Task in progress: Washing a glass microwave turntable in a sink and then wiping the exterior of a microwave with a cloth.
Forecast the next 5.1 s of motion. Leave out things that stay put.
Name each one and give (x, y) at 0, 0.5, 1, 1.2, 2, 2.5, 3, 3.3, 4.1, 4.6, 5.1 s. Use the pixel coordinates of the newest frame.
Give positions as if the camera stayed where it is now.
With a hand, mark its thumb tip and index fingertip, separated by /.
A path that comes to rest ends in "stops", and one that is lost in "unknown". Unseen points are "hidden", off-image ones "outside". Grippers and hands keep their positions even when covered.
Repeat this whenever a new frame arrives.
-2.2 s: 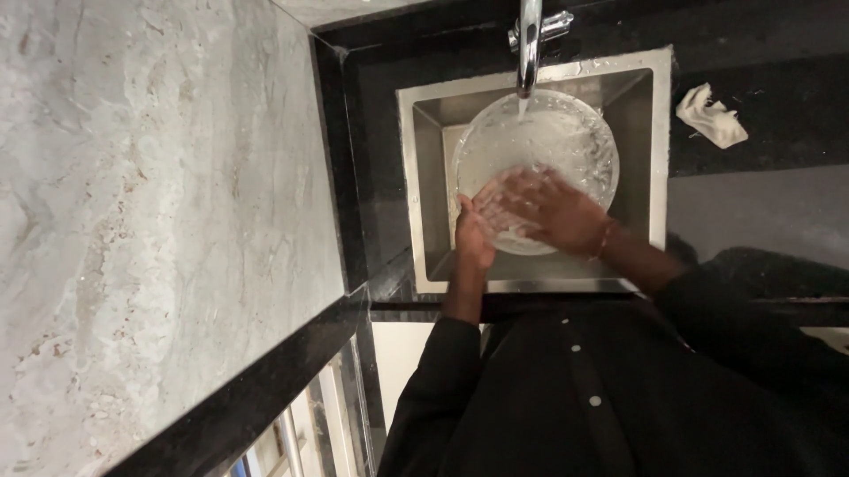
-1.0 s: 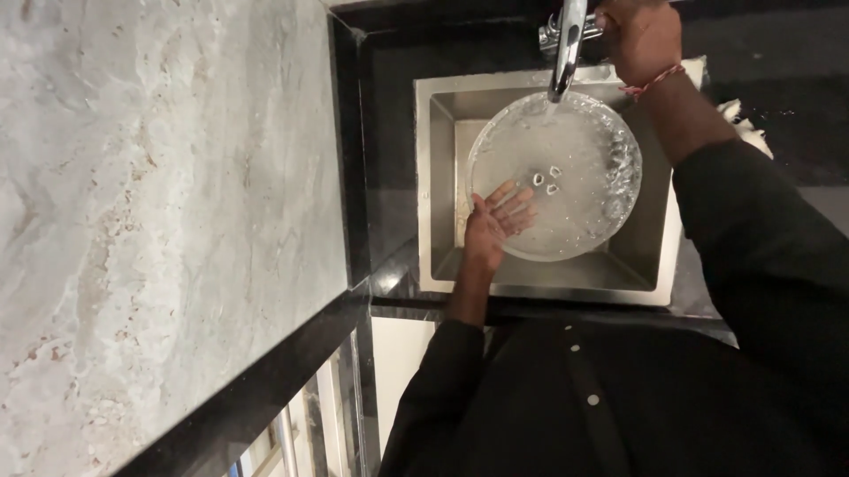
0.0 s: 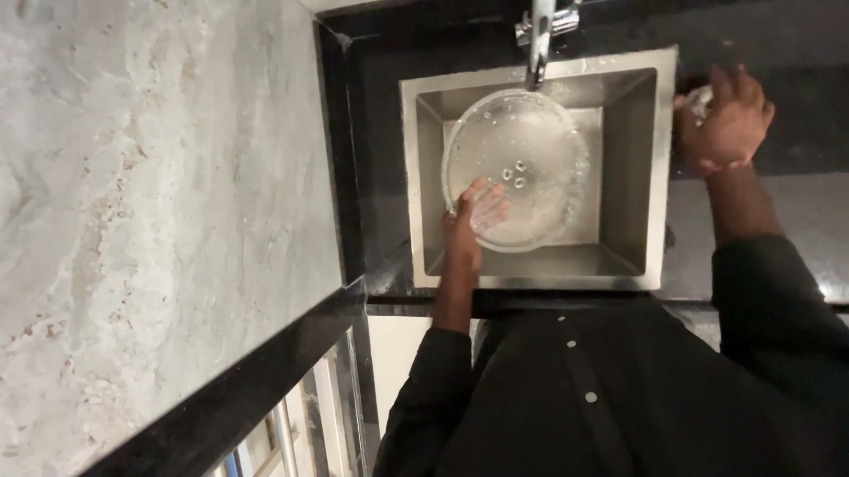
round glass microwave turntable: (516, 171) (490, 186) (483, 201) (483, 199) (483, 202) (480, 202) (493, 201) (516, 202) (542, 196) (544, 201) (555, 199)
small off-white cloth: (699, 102) (684, 112) (665, 111) hidden hidden hidden (634, 145) (603, 149) hidden hidden hidden
left hand: (466, 193)/(482, 183) (467, 207)/(471, 191) (447, 225)/(457, 207) (446, 221)/(457, 202) (445, 223)/(457, 203) (442, 224)/(453, 205) (444, 224)/(459, 203) (436, 233)/(471, 204) (444, 239)/(486, 206) (448, 241)/(492, 208) (461, 237)/(497, 207)
right hand: (681, 100)/(710, 69) (675, 108)/(680, 92) (679, 42)/(648, 61) (687, 25)/(661, 72) (691, 29)/(691, 74) (675, 129)/(665, 87) (627, 105)/(623, 94) (571, 137)/(591, 100) (507, 244)/(474, 229) (513, 235)/(490, 219) (507, 228)/(474, 208)

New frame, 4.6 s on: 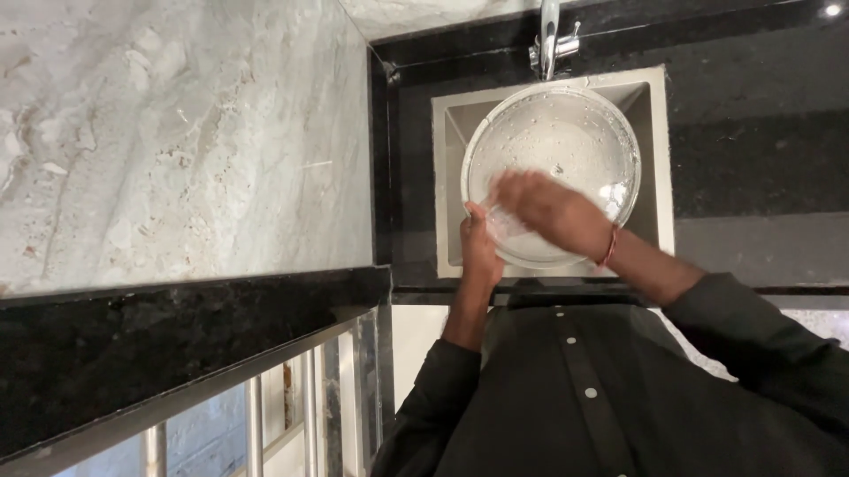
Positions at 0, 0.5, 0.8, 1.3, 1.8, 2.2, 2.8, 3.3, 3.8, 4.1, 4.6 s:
round glass microwave turntable: (550, 172) (560, 172) (554, 181) (551, 183) (546, 176) (546, 173) (538, 175) (532, 172) (521, 173) (524, 173) (555, 165)
small off-white cloth: hidden hidden hidden hidden hidden (528, 207) (518, 227) hidden hidden hidden (642, 141)
left hand: (466, 205)/(505, 188) (477, 203)/(509, 190) (476, 209)/(514, 193) (472, 209)/(509, 191) (463, 207)/(503, 189) (461, 205)/(502, 187) (456, 204)/(496, 187) (452, 204)/(490, 187) (441, 205)/(480, 185) (442, 205)/(483, 187) (462, 195)/(494, 182)
right hand: (524, 195)/(503, 176) (518, 191)/(489, 166) (556, 136)/(534, 104) (561, 153)/(538, 127) (546, 199)/(518, 190) (538, 227)/(510, 207) (541, 227)/(509, 222) (558, 234)/(532, 221) (560, 232)/(543, 219) (585, 181)/(572, 162) (624, 141)/(616, 130)

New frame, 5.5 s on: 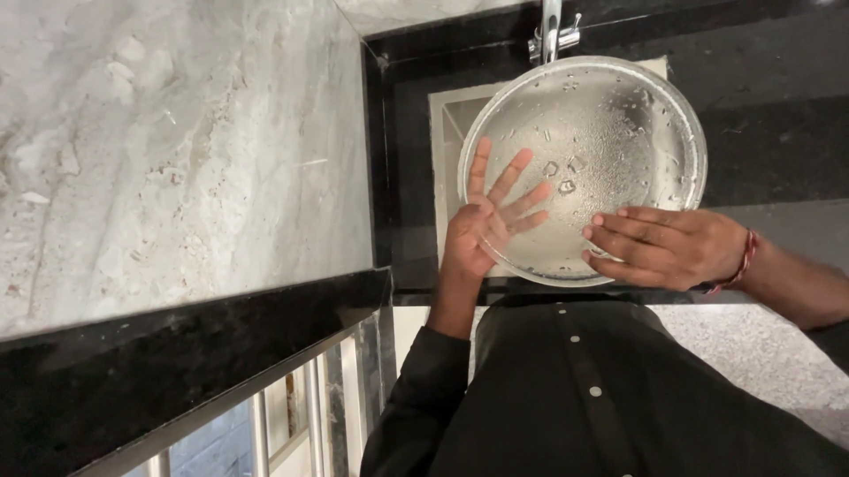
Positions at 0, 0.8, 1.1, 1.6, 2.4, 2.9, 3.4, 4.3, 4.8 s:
round glass microwave turntable: (581, 171) (593, 168) (599, 175) (588, 176) (597, 190) (484, 146) (490, 148) (526, 154) (518, 140)
small off-white cloth: hidden (588, 92) (581, 48) (586, 59) (629, 66) (653, 70) (641, 55) (616, 22) hidden
left hand: (485, 202)/(487, 141) (483, 192)/(503, 147) (493, 197)/(509, 150) (487, 199)/(507, 148) (505, 201)/(526, 163) (409, 208)/(401, 163) (411, 206)/(408, 159) (442, 200)/(444, 150) (432, 187)/(438, 143)
right hand: (609, 250)/(585, 246) (562, 135)/(547, 90) (566, 85)/(549, 54) (569, 96)/(552, 60) (510, 161)/(515, 144) (650, 45)/(645, 49) outside/(669, 27) (591, 49)/(603, 3) (554, 183)/(541, 145)

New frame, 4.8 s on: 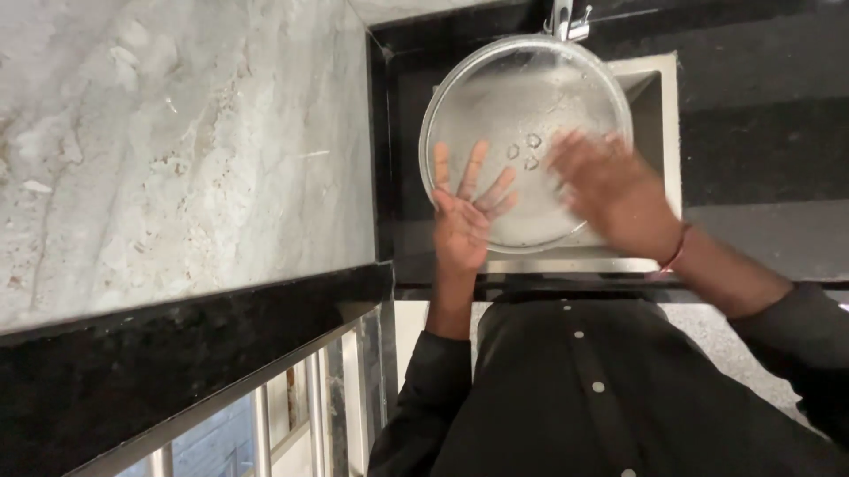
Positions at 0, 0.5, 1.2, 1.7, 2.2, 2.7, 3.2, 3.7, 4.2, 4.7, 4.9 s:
round glass microwave turntable: (525, 144) (526, 133) (559, 167) (561, 185) (576, 174) (581, 186) (600, 189) (594, 193) (589, 189) (593, 198) (592, 213)
small off-white cloth: hidden hidden hidden (634, 110) (717, 180) (631, 286) (543, 107) (545, 103) (532, 156) (584, 107) (561, 114)
left hand: (437, 191)/(444, 146) (438, 181)/(441, 136) (468, 200)/(477, 147) (467, 207)/(482, 162) (463, 186)/(483, 159) (458, 193)/(498, 150) (482, 207)/(526, 161) (477, 211)/(518, 163) (470, 211)/(515, 163) (482, 213)/(527, 163) (489, 213)/(538, 170)
right hand: (561, 188)/(548, 149) (547, 229)/(526, 193) (550, 105)/(541, 57) (608, 125)/(606, 119) (668, 173)/(661, 163) (635, 267)/(613, 257) (542, 189)/(540, 133) (561, 171)/(543, 132) (549, 197)/(530, 175) (591, 156)/(575, 133) (596, 138)/(580, 124)

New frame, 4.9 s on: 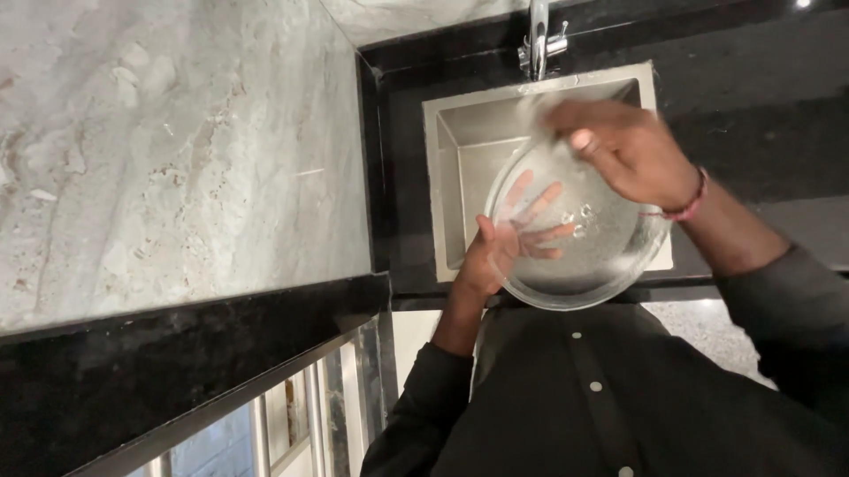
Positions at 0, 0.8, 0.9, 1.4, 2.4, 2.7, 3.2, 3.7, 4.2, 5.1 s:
round glass microwave turntable: (578, 212) (561, 221) (565, 224) (566, 233) (572, 244) (554, 237) (567, 232) (587, 231) (541, 232) (552, 240)
small off-white cloth: (541, 117) (626, 169) (600, 155) (609, 167) (586, 169) (633, 238) (641, 191) (578, 152) (622, 234) (580, 171)
left hand: (477, 216)/(524, 172) (459, 218)/(509, 185) (463, 213)/(514, 181) (462, 220)/(513, 189) (466, 222)/(519, 197) (449, 245)/(488, 207) (491, 182)/(515, 197) (513, 191)/(532, 205) (444, 235)/(476, 231) (461, 233)/(487, 240)
right hand: (577, 138)/(561, 125) (622, 181)/(622, 165) (599, 169)/(603, 152) (604, 177)/(601, 162) (587, 183)/(580, 167) (631, 233)/(619, 226) (639, 192)/(626, 191) (580, 165)/(574, 161) (620, 231)/(610, 224) (581, 181)/(576, 172)

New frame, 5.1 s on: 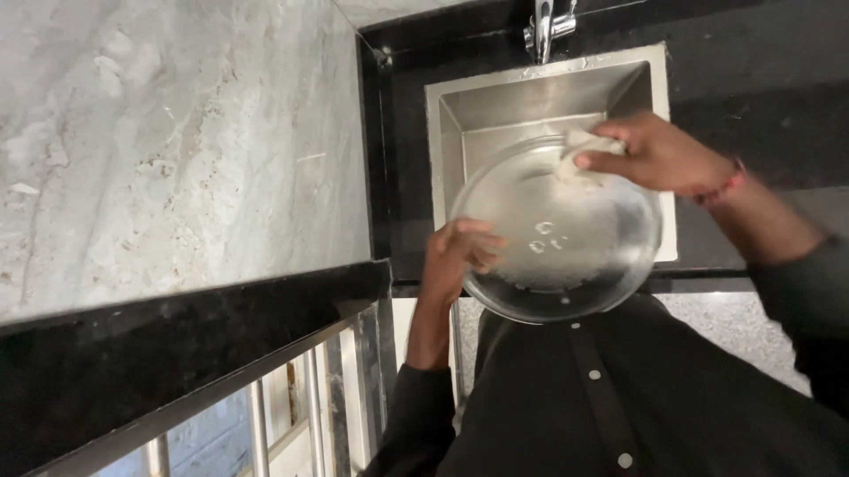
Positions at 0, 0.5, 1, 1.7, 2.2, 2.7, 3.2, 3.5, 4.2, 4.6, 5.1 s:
round glass microwave turntable: (554, 227) (552, 206) (557, 210) (564, 197) (451, 166) (452, 167) (456, 173) (465, 180) (524, 191) (532, 193) (543, 195)
small off-white cloth: (585, 156) (636, 195) (635, 140) (639, 124) (642, 111) (633, 97) (623, 83) (617, 74) (526, 150) (525, 163) (529, 184)
left hand: (461, 219)/(489, 226) (460, 241)/(493, 232) (466, 204)/(500, 202) (468, 213)/(499, 204) (375, 220)/(402, 196) (375, 223)/(402, 199) (378, 226)/(404, 203) (387, 227)/(415, 205) (438, 217)/(470, 204) (447, 215)/(479, 203) (457, 212)/(487, 203)
right hand: (585, 167)/(581, 158) (637, 186)/(627, 178) (620, 156)/(626, 134) (537, 192)/(525, 166) (638, 105)/(632, 95) (652, 40)/(635, 87) (645, 28)/(635, 62) (636, 41)/(640, 65) (555, 127)/(551, 124) (549, 153)/(554, 119) (553, 220)/(549, 199)

